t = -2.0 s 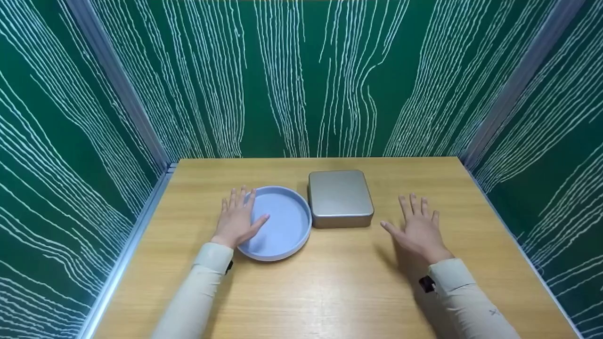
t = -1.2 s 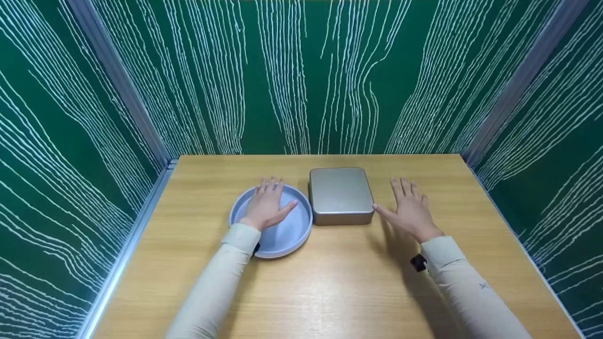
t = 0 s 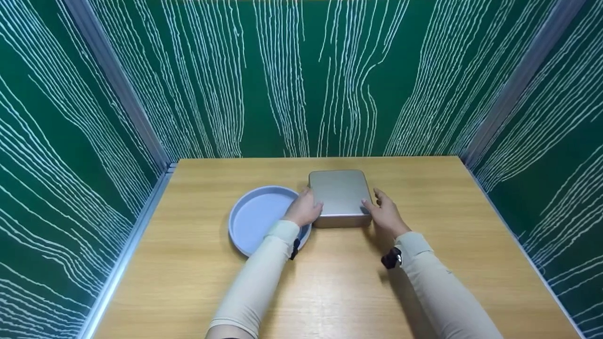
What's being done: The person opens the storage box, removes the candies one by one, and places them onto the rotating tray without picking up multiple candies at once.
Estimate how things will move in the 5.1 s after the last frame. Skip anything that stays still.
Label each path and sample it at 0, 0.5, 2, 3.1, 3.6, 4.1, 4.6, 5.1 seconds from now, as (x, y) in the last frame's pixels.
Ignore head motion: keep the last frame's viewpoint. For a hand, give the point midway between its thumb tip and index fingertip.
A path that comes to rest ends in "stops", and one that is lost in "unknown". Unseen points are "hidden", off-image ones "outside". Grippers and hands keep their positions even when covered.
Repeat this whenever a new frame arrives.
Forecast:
square metal tin base: (340, 206) (340, 206) (348, 214) (349, 224) (350, 230) stops
square metal tin lid: (340, 192) (340, 193) (348, 201) (349, 211) (350, 217) stops
left hand: (329, 191) (330, 192) (338, 208) (339, 215) (338, 220) (339, 223) (340, 220) (336, 224)
right hand: (382, 192) (380, 196) (388, 205) (390, 215) (391, 222) (391, 225) (391, 224) (395, 205)

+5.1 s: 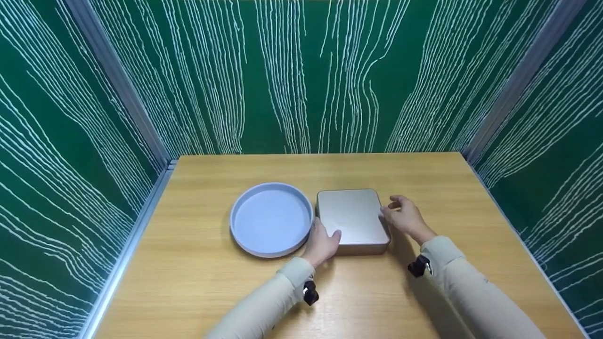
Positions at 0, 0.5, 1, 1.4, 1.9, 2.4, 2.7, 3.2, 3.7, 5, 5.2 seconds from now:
right hand: (397, 201) (392, 189) (382, 187) (375, 185) (374, 188) (373, 190) (375, 190) stops

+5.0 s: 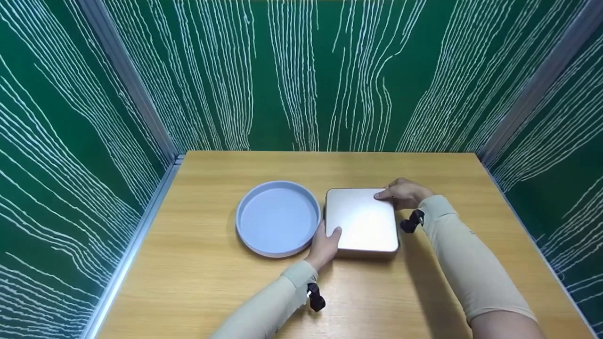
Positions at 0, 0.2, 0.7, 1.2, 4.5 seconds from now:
square metal tin lid: (361, 219) (361, 221) (362, 220) (367, 218) (440, 205)
right hand: (388, 196) (387, 196) (390, 196) (396, 195) (481, 211)

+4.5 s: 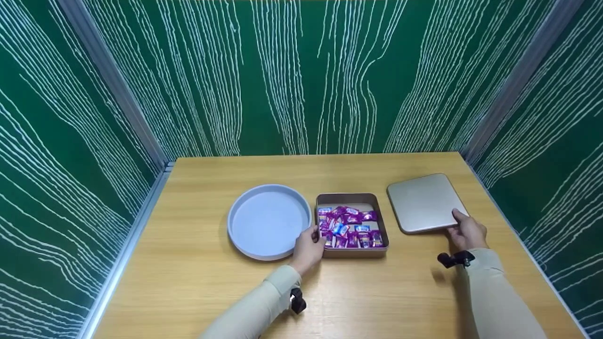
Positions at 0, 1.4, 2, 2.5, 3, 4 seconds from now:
right hand: (465, 207) (473, 217) (475, 223) (472, 224) (471, 227) (455, 205)

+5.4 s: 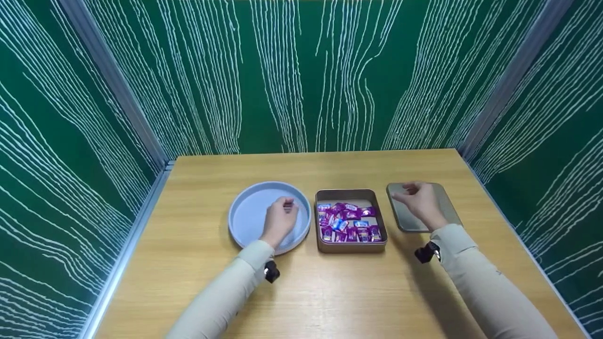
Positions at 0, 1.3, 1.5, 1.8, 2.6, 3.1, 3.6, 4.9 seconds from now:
left hand: (309, 202) (245, 205) (243, 211) stops
right hand: (409, 189) (380, 201) (379, 204) (376, 208) (369, 208) (365, 207) (362, 212) (358, 213)

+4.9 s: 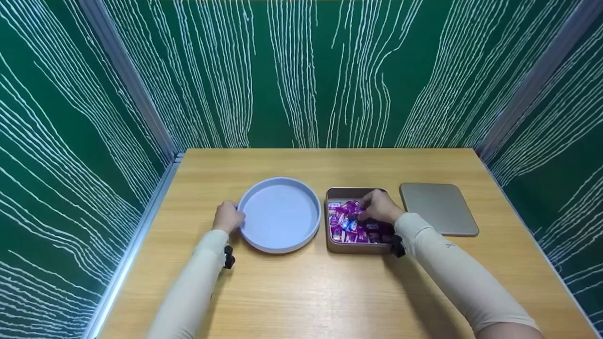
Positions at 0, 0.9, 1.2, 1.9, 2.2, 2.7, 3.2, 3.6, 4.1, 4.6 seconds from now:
purple wrapped candy: (356, 211) (326, 202) (310, 208) (291, 222) (286, 226) stops
right hand: (370, 213) (340, 204) (324, 209) (304, 221) (301, 226) (299, 228) (300, 229) (301, 219) (325, 202) (347, 205)

